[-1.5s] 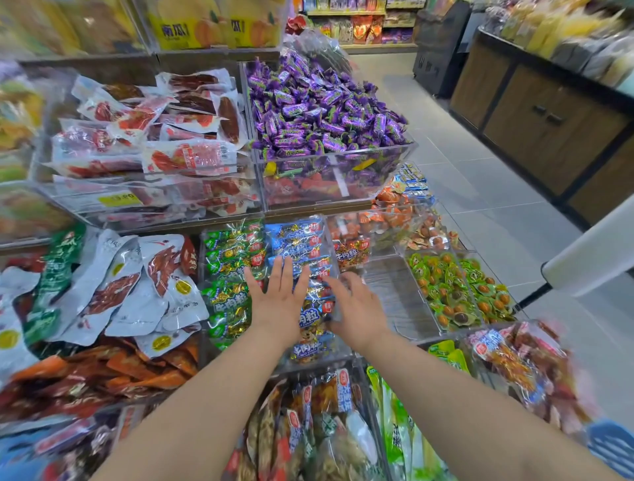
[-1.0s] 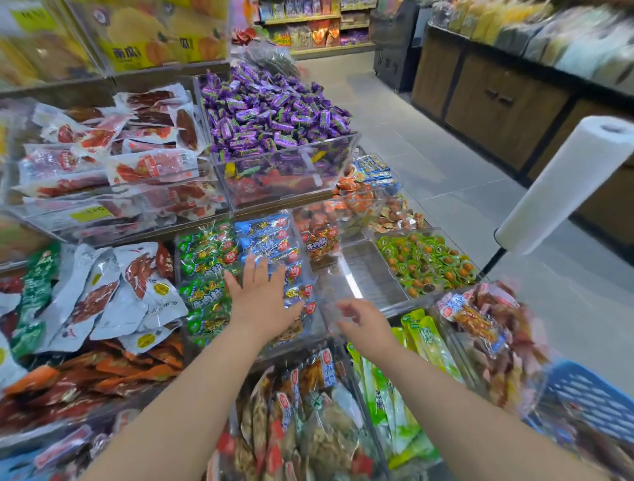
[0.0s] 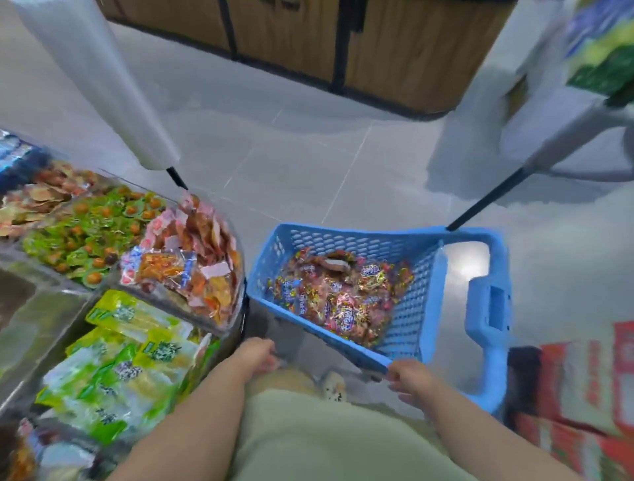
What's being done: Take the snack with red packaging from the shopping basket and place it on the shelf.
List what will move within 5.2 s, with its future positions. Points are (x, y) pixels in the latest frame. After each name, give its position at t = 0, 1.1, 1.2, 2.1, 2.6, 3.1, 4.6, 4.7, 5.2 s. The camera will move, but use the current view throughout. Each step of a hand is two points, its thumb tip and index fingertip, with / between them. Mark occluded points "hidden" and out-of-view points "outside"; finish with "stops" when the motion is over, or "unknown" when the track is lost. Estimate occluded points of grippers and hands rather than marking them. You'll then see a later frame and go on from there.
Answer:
blue beef cube snack packet: (287, 293) (296, 289) (295, 291) (360, 288) (362, 288) (337, 263) (252, 284) (217, 303) outside
red beef cube snack packet: hidden hidden hidden hidden hidden hidden (326, 252) (297, 252) (56, 335)
red beef cube snack packet: hidden hidden hidden (314, 299) (317, 294) (310, 267) hidden hidden hidden
left hand: (270, 351)/(273, 357) (278, 286)/(294, 274) (283, 291)/(290, 280) (317, 286)/(322, 277) (315, 297)/(324, 285) (327, 243)/(332, 258) (248, 275)/(236, 274) (208, 293)/(194, 294) outside
right hand: (391, 369)/(391, 371) (351, 304)/(350, 307) (349, 302)/(348, 304) (362, 285)/(377, 303) (363, 288)/(368, 295) (336, 269)/(342, 269) (340, 243)/(329, 246) (309, 245)/(294, 249) (33, 361)/(53, 327)

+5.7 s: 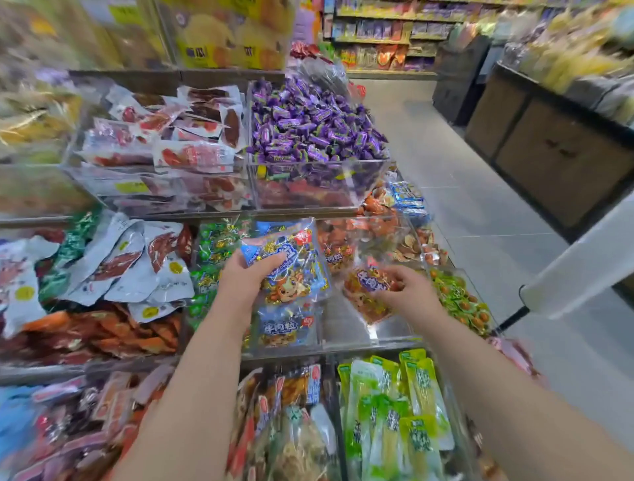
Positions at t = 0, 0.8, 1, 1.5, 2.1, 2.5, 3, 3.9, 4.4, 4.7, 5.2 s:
blue beef cube snack packet: (286, 265) (277, 253) (276, 254) (275, 255) (278, 255) (290, 265) (294, 317) (284, 324) (276, 331) (290, 338) (290, 338)
red beef cube snack packet: (371, 290) (337, 272) (336, 276) (336, 266) stops
red beef cube snack packet: hidden hidden hidden hidden hidden hidden (200, 304) (217, 327) (217, 329) (216, 326) (221, 323)
left hand: (289, 257)/(267, 248) (279, 235)/(264, 237) (275, 238)/(264, 237) (274, 239)/(261, 237) (281, 239)/(263, 238) (298, 240)/(272, 243) (183, 269)/(186, 284) (202, 298)/(206, 307) (213, 296)/(212, 309) (212, 296)/(211, 309) (215, 291)/(212, 306)
right hand: (369, 293)/(378, 269) (339, 280)/(364, 260) (334, 285)/(360, 272) (334, 274)/(348, 266) (341, 273)/(366, 263) (301, 259)/(304, 236) (300, 322)/(312, 309) (282, 326)/(292, 317) (295, 333)/(273, 316) (281, 343)/(276, 309) (274, 333)/(275, 286)

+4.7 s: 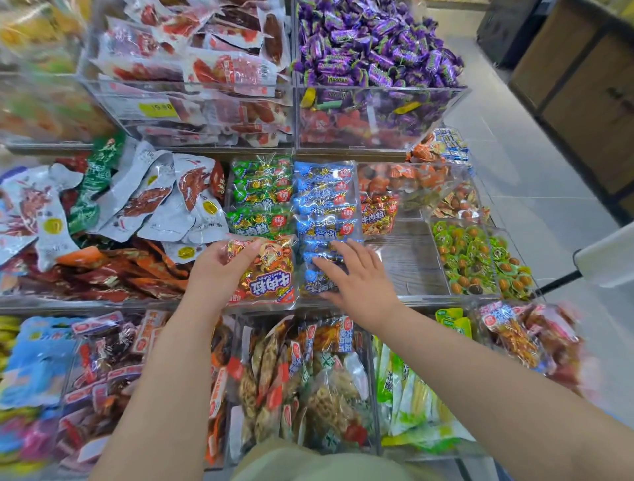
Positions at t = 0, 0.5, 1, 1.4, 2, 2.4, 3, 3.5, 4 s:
red beef cube snack packet: (263, 272) (266, 269) (271, 274) (290, 275) (430, 224) (405, 231) (384, 228) (375, 229) (400, 228)
left hand: (260, 238)/(253, 253) (259, 234)/(254, 250) (265, 235)/(261, 250) (283, 235)/(282, 250) (372, 213)/(354, 219) (367, 233)/(335, 190) (364, 234)/(336, 190) (363, 237)/(336, 193) (399, 238)/(384, 220)
right hand: (322, 293)/(318, 258) (317, 283)/(317, 233) (310, 283)/(313, 235) (324, 269)/(322, 232) (425, 234)/(426, 233) (403, 237)/(406, 233) (380, 246)/(404, 227) (378, 240)/(400, 231) (431, 259)/(431, 253)

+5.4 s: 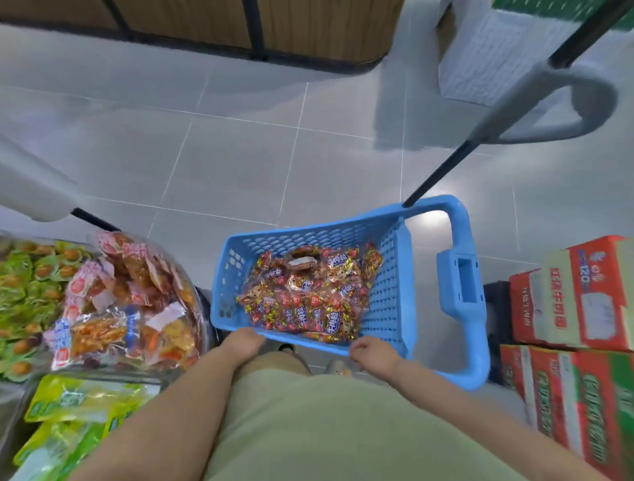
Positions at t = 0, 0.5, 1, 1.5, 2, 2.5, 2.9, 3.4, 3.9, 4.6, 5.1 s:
red beef cube snack packet: (295, 314) (295, 314) (295, 314) (291, 290) (253, 296) (254, 277) (237, 283) (231, 287) (202, 322) outside outside
red beef cube snack packet: (322, 319) (322, 319) (322, 319) (311, 315) (300, 310) (283, 286) (263, 285) (258, 291) (240, 313) outside outside
red beef cube snack packet: hidden hidden hidden hidden hidden hidden (302, 310) (308, 308) (298, 293) outside outside
left hand: (257, 337)/(258, 344) (254, 269)/(248, 274) (271, 299)/(270, 307) (296, 275)/(289, 275) (260, 288)/(256, 283) (269, 267)/(265, 277) (259, 275)/(252, 274) (256, 282)/(247, 278) (234, 310)/(222, 303) outside outside
right hand: (352, 352)/(351, 360) (338, 294)/(338, 285) (341, 314)/(341, 310) (308, 259)/(303, 271) (324, 309)/(330, 289) (292, 275)/(293, 279) (315, 305)/(315, 285) (317, 299)/(315, 302) (320, 273)/(317, 273) outside outside

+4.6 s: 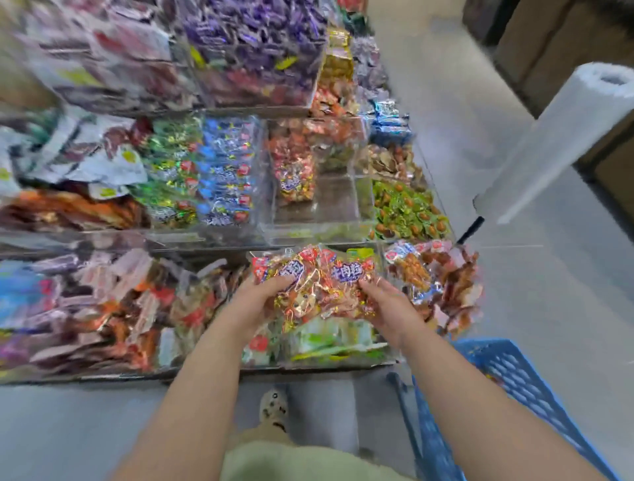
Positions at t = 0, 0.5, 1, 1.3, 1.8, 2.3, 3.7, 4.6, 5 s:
red beef cube snack packet: (262, 270) (150, 171) (184, 126) (194, 123) (198, 125) (198, 126) (229, 134) (244, 145) (279, 150)
red beef cube snack packet: (298, 285) (198, 198) (226, 151) (231, 153) (233, 157) (233, 161) (297, 202) (298, 198) (298, 195)
red beef cube snack packet: (347, 283) (293, 202) (300, 181) (293, 173) (297, 192) (298, 188) (295, 174) stops
left hand: (296, 283)/(289, 271) (187, 186)/(190, 172) (209, 125)/(216, 141) (220, 133)/(223, 143) (222, 139)/(224, 140) (222, 142)/(223, 142) (232, 119)/(225, 137) (228, 123)/(231, 142) (266, 129)/(270, 152)
right hand: (357, 285)/(363, 284) (299, 206)/(301, 201) (303, 182)/(308, 177) (301, 192)/(303, 181) (291, 210)/(323, 189) (284, 199)/(326, 186) (293, 206)/(305, 204) (298, 194)/(328, 190) (293, 180)/(294, 167)

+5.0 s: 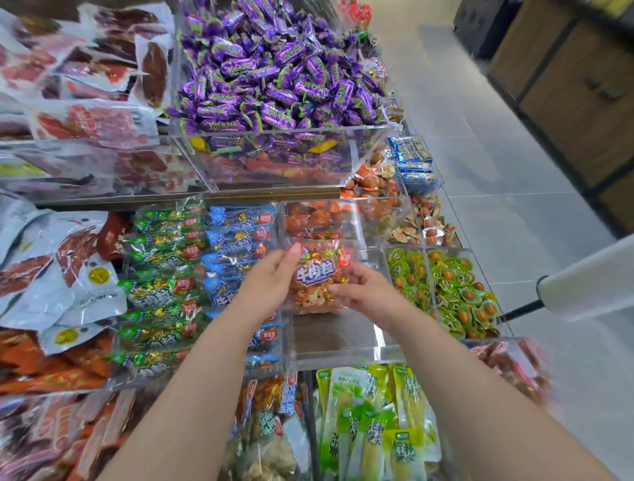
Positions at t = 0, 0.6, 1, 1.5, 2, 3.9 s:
red beef cube snack packet: (319, 277) (322, 303) (317, 300) (318, 301) (325, 332) hidden
left hand: (297, 241)/(300, 264) (295, 288)/(271, 303) (287, 292)/(271, 303) (288, 291)/(273, 303) (311, 312)/(307, 328) outside
right hand: (328, 293)/(328, 274) (320, 322)/(352, 305) (315, 317)/(345, 292) (319, 317)/(352, 286) (366, 319)/(367, 314) outside

